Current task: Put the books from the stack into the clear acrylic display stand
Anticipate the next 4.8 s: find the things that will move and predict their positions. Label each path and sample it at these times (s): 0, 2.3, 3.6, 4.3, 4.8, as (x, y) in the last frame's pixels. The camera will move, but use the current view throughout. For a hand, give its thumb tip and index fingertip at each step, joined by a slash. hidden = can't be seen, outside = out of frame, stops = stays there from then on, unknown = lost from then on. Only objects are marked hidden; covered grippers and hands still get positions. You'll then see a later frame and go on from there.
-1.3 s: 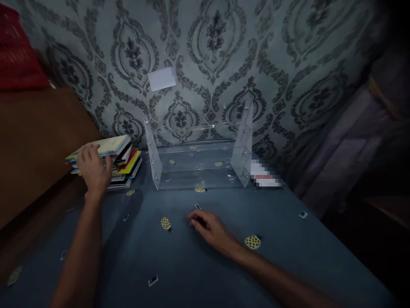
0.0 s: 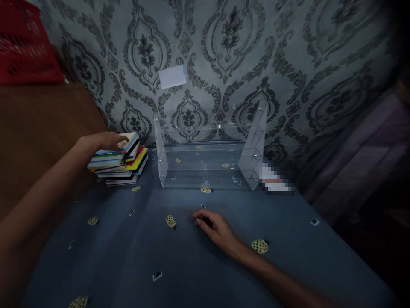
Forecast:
cream and green paperback book: (114, 142) (131, 144) (131, 144) (111, 146) (110, 148)

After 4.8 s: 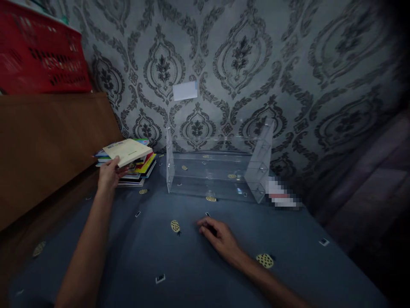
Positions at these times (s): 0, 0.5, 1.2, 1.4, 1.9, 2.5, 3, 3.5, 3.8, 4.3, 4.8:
cream and green paperback book: (127, 151) (132, 157) (139, 166) (142, 174) (143, 176) (155, 220) (180, 262) (189, 245) (190, 238) stops
right hand: (200, 227)/(196, 228) (200, 227)/(196, 229) (200, 228)/(196, 229) (199, 228)/(195, 229) (199, 228)/(195, 228) (200, 223)/(195, 223) (191, 247)/(189, 236) (207, 287)/(185, 276) (196, 262)/(186, 245) (202, 229)/(204, 209) (202, 237)/(205, 216)

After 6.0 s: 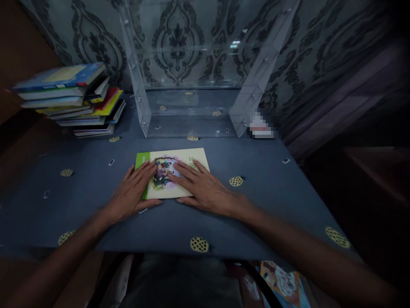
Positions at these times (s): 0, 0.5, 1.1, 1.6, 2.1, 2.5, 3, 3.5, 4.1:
cream and green paperback book: (172, 174) (172, 173) (170, 174) (167, 177) (163, 171) (160, 174) (163, 175) (178, 156) (184, 181)
left hand: (160, 200)/(158, 165) (158, 189)/(158, 162) (168, 176)/(166, 154) (173, 155)/(159, 164) (168, 146)/(162, 158) (171, 144)/(164, 160) (167, 155)/(166, 159) (169, 165)/(157, 161) (174, 198)/(176, 202)
right hand: (176, 202)/(166, 175) (187, 177)/(184, 156) (194, 201)/(185, 154) (193, 199)/(192, 143) (195, 185)/(198, 135) (206, 182)/(191, 167) (205, 182)/(192, 168) (208, 169)/(201, 158) (204, 162)/(201, 161)

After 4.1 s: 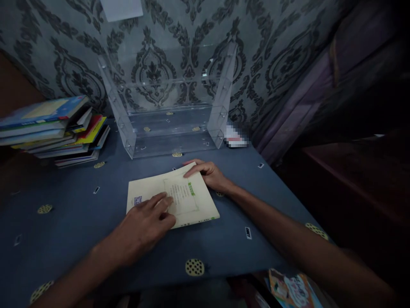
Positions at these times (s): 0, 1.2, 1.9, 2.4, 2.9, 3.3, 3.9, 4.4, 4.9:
cream and green paperback book: (170, 199) (164, 202) (165, 203) (163, 202) (163, 198) (165, 190) (163, 195) (166, 200) (167, 199)
left hand: (163, 219)/(165, 223) (161, 206)/(163, 193) (150, 207)/(149, 195) (175, 231)/(170, 208) (162, 221)/(171, 210) (150, 200)/(157, 201) (137, 176)/(138, 186) (144, 191)/(139, 201) (149, 178)/(152, 166)
right hand: (187, 178)/(185, 177) (166, 203)/(168, 178) (177, 200)/(179, 175) (179, 200)/(179, 179) (190, 181)/(187, 194) (192, 190)/(186, 176) (190, 183)/(182, 181) (184, 184)/(183, 177) (153, 193)/(147, 182)

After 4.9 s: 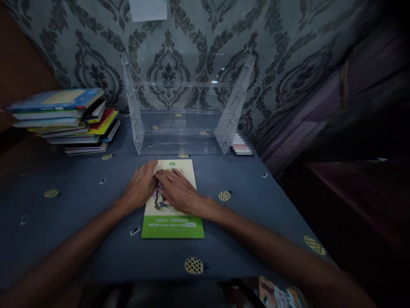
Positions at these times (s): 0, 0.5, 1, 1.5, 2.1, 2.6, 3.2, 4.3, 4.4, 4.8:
cream and green paperback book: (173, 197) (171, 196) (171, 196) (171, 196) (171, 196) (171, 196) (170, 196) (137, 198) (138, 196) (140, 189)
left hand: (155, 175)/(159, 164) (156, 175)/(159, 164) (155, 175)/(159, 165) (155, 175)/(158, 164) (154, 174)/(159, 168) (154, 175)/(159, 167) (154, 175)/(159, 168) (159, 198)/(164, 181) (158, 199)/(163, 185) (168, 188)/(162, 186)
right hand: (159, 189)/(153, 178) (186, 174)/(183, 163) (184, 228)/(181, 185) (185, 244)/(177, 193) (180, 194)/(179, 173) (184, 175)/(183, 164) (193, 172)/(188, 167) (189, 178)/(182, 169) (188, 180)/(180, 170) (188, 182)/(178, 169)

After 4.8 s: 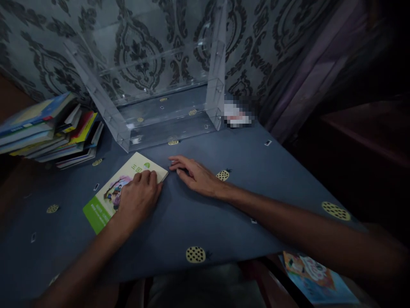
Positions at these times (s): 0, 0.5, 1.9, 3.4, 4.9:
left hand: (159, 182)/(154, 181) (157, 179)/(153, 182) (147, 194)/(146, 182) (135, 205)/(127, 183) (139, 218)/(143, 204)
right hand: (178, 171)/(165, 160) (179, 172)/(166, 157) (173, 181)/(160, 177) (154, 163)/(145, 159) (158, 200)/(138, 193)

